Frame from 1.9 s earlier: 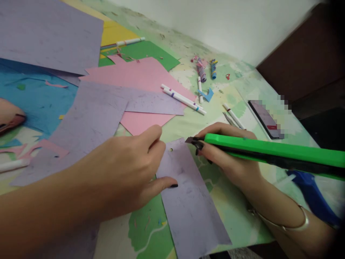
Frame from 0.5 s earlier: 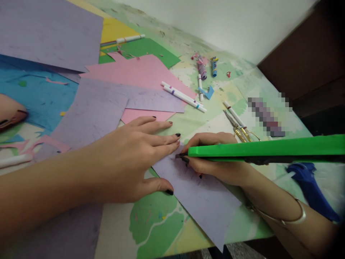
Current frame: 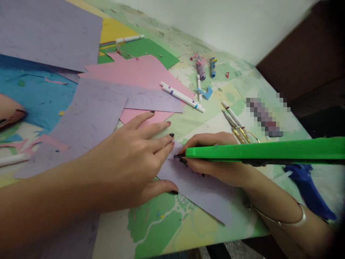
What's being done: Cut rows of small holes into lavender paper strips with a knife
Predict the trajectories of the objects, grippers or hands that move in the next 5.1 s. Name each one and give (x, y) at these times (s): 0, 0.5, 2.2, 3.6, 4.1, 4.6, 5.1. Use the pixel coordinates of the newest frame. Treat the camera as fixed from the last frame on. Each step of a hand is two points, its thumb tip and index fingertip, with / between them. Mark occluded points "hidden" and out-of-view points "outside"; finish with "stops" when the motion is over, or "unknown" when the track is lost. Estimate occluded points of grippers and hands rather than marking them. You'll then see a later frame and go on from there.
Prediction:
green utility knife: (261, 153) (258, 146) (263, 146) (262, 146) (263, 142) (260, 142) (263, 142)
lavender paper strip with small holes: (199, 181) (201, 174) (192, 145) (184, 147) (179, 144) (175, 141) (169, 140)
left hand: (177, 181)/(177, 147) (183, 180)/(171, 150) (183, 183)/(169, 164) (161, 155)/(180, 155) unknown
right hand: (185, 160)/(181, 160) (187, 161)/(185, 161) (188, 156)/(186, 158) (188, 157)/(186, 157) (189, 157)/(186, 156) (191, 156)/(191, 158) (193, 156)/(192, 159)

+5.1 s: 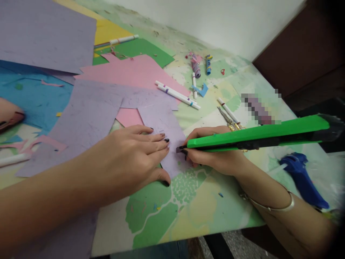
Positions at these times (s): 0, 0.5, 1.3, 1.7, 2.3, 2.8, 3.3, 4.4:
green utility knife: (253, 135) (257, 137) (258, 137) (262, 148) (271, 140) (233, 111) (189, 93) (189, 93)
lavender paper strip with small holes: (164, 137) (154, 136) (147, 139) (147, 139) (151, 138) (160, 89) (122, 131) (116, 161)
left hand: (176, 168)/(170, 154) (182, 170)/(169, 156) (184, 169)/(165, 166) (181, 166)/(165, 163) (185, 167)/(168, 152) (152, 105)/(162, 109) unknown
right hand: (188, 152)/(187, 154) (185, 151)/(188, 155) (184, 150)/(188, 156) (185, 152)/(186, 154) (202, 122)/(200, 120) (204, 136)/(218, 147) (203, 96)/(202, 105) (160, 110)/(164, 113)

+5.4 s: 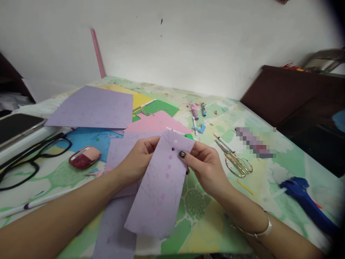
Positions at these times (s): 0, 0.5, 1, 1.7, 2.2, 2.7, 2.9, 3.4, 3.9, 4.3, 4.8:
lavender paper strip with small holes: (160, 183) (164, 180) (168, 181) (171, 174) (164, 178) (164, 180) (165, 181) (166, 177) (166, 174) (165, 177) (177, 169)
left hand: (179, 157)/(179, 150) (177, 155)/(180, 155) (172, 150)/(176, 151) (166, 136)/(160, 140) (175, 154)/(174, 147) (174, 149)/(173, 150) (174, 148)/(171, 150) (176, 150)/(176, 150) (173, 153)/(178, 147) (176, 153)/(177, 150) (186, 164)/(183, 158)
right hand: (178, 153)/(176, 151) (179, 156)/(178, 157) (183, 155)/(182, 155) (181, 153)/(179, 151) (173, 158)/(181, 163) (174, 157)/(178, 162) (175, 156)/(180, 163) (175, 156)/(181, 161) (177, 154)/(178, 155) (177, 154)/(183, 161) (190, 137)/(190, 151)

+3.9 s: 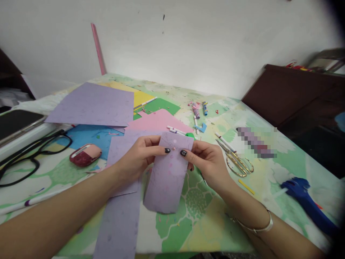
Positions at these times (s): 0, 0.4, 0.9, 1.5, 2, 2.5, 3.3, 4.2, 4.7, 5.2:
green utility knife: (192, 138) (192, 138) (192, 138) (192, 138) (201, 157) (215, 138) (227, 129) (198, 122) (199, 128) (200, 132)
lavender paper strip with small holes: (168, 173) (167, 175) (179, 168) (174, 166) (173, 168) (176, 172) (181, 168) (184, 174) stops
left hand: (175, 152)/(180, 145) (178, 151)/(179, 149) (187, 163)/(184, 157) (183, 158)/(175, 152) (180, 158)/(171, 141) (179, 170)/(181, 163) (195, 198)/(195, 173) (193, 205)/(197, 181) (196, 205)/(188, 174) (195, 201)/(187, 173)
right hand: (179, 153)/(180, 154) (179, 153)/(185, 160) (193, 135)/(192, 150) (194, 143)/(193, 145) (189, 157)/(207, 158) (204, 137)/(213, 145) (202, 133)/(204, 132) (196, 131)/(186, 130) (190, 139)/(182, 134) (186, 153)/(182, 148)

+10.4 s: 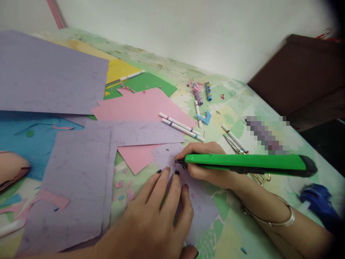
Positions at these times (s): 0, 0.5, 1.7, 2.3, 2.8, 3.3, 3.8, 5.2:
green utility knife: (244, 163) (243, 162) (241, 159) (243, 161) (245, 167) (243, 163) (243, 163) (276, 180)
left hand: (195, 238)/(188, 192) (194, 239)/(188, 191) (190, 226)/(188, 193) (192, 229)/(189, 193) (192, 225)/(187, 189) (179, 215)/(186, 193) (182, 211)/(187, 189) (168, 204)/(163, 185)
right hand: (188, 165)/(175, 161) (189, 165)/(176, 162) (189, 165)/(176, 161) (190, 164)/(175, 161) (186, 166)/(174, 162) (187, 168)/(177, 161) (187, 167)/(177, 162) (184, 171)/(188, 161)

